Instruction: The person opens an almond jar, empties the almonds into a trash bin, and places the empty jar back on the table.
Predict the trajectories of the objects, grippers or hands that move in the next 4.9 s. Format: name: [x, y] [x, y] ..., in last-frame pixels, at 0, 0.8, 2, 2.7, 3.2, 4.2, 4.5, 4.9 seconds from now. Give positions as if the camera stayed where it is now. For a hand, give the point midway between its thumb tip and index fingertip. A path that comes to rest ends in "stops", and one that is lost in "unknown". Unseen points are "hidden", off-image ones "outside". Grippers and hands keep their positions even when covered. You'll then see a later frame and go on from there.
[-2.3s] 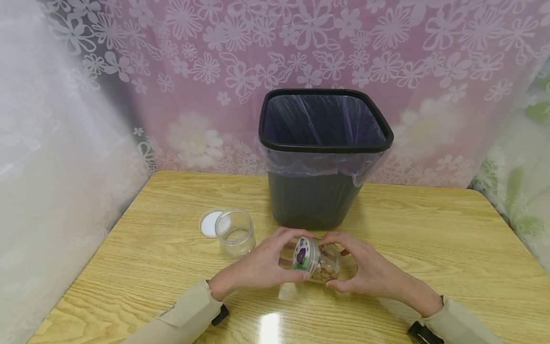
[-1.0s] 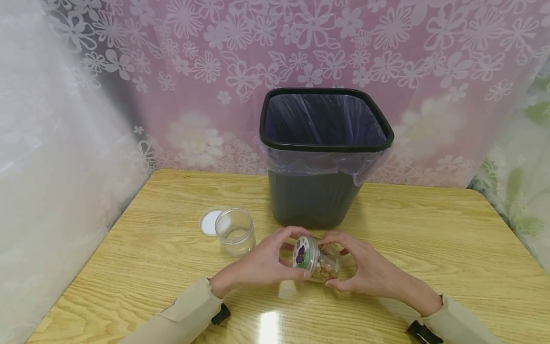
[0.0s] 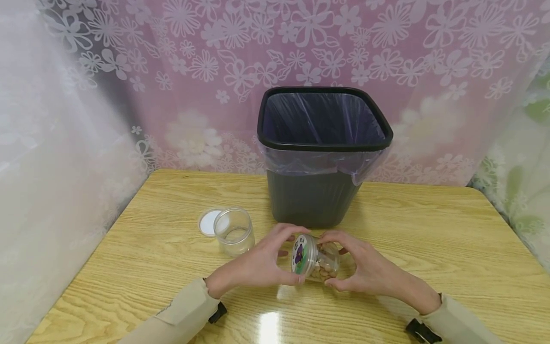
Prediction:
clear plastic almond jar: [324, 261] [324, 261] [323, 262] [323, 260] [322, 257] [328, 256] [334, 255] [343, 255]
round jar lid with purple and green label: [302, 256] [302, 256] [302, 257] [301, 256] [297, 257] [294, 260] [290, 260] [295, 262]
bunch of brown almonds: [325, 268] [325, 268] [324, 268] [322, 268] [320, 264] [324, 261] [329, 258] [339, 257]
left hand: [313, 254] [314, 256] [313, 258] [311, 256] [306, 256] [304, 256] [302, 257] [305, 266]
right hand: [327, 260] [327, 260] [327, 260] [327, 260] [329, 258] [336, 255] [342, 254] [350, 252]

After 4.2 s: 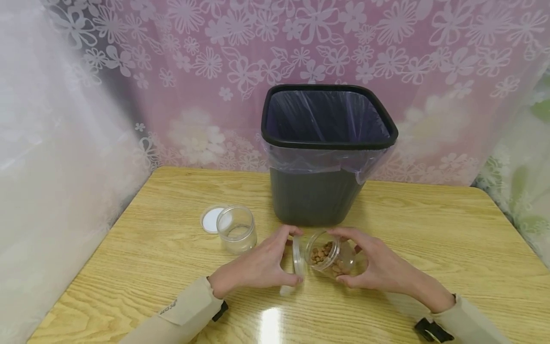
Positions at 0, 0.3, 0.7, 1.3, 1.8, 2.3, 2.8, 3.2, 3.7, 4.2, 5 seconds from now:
clear plastic almond jar: [331, 254] [337, 253] [346, 254] [349, 253] [349, 253] [348, 252] [348, 252] [348, 252] [350, 252] [350, 252] [361, 249]
bunch of brown almonds: [327, 259] [332, 256] [341, 255] [345, 256] [345, 256] [344, 255] [344, 255] [344, 255] [345, 255] [345, 255] [355, 251]
left hand: [307, 254] [305, 255] [307, 265] [303, 269] [304, 268] [308, 260] [311, 256] [310, 245] [302, 234] [287, 203] [301, 171]
right hand: [338, 254] [345, 252] [353, 251] [357, 251] [357, 251] [356, 251] [357, 252] [357, 251] [357, 251] [358, 250] [370, 248]

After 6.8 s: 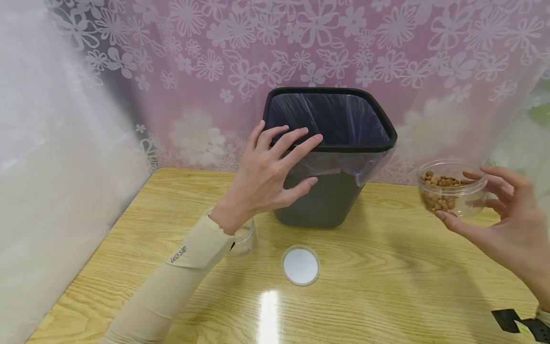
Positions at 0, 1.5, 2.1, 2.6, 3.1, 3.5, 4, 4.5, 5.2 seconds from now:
clear plastic almond jar: [452, 189] [457, 155] [452, 128] [439, 115] [421, 103] [413, 96] [407, 91] [407, 89] [405, 87]
bunch of brown almonds: [441, 191] [447, 153] [443, 130] [432, 119] [418, 112] [408, 109] [399, 106] [394, 104] [396, 102]
right hand: [469, 192] [470, 156] [468, 133] [446, 120] [428, 115] [416, 110] [407, 104] [404, 101] [403, 100]

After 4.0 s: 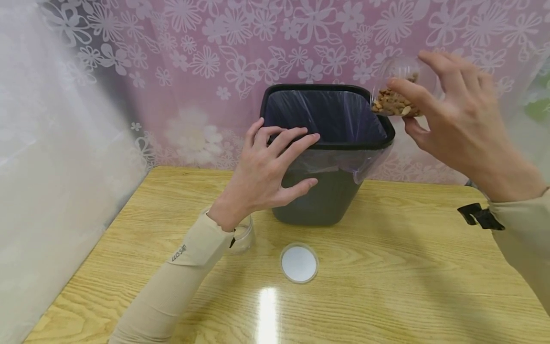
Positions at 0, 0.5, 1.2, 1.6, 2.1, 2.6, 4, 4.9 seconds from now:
bunch of brown almonds: [397, 103] [392, 101] [394, 99] [397, 98] [399, 97] [397, 99] [385, 107] [385, 106]
right hand: [405, 101] [403, 98] [401, 96] [400, 97] [399, 95] [397, 99] stops

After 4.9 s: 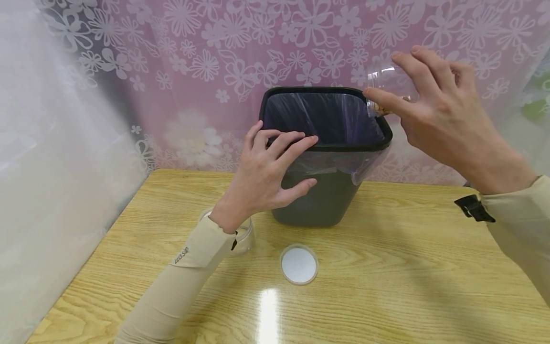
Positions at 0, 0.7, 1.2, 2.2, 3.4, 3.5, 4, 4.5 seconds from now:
clear plastic almond jar: [395, 88] [388, 92] [384, 92] [374, 93] [368, 99] [369, 97] [368, 96] [363, 98]
bunch of brown almonds: [382, 108] [362, 117] hidden hidden hidden hidden hidden hidden
right hand: [391, 101] [388, 104] [386, 106] [382, 116] [375, 116] [375, 115] [373, 112] [369, 115]

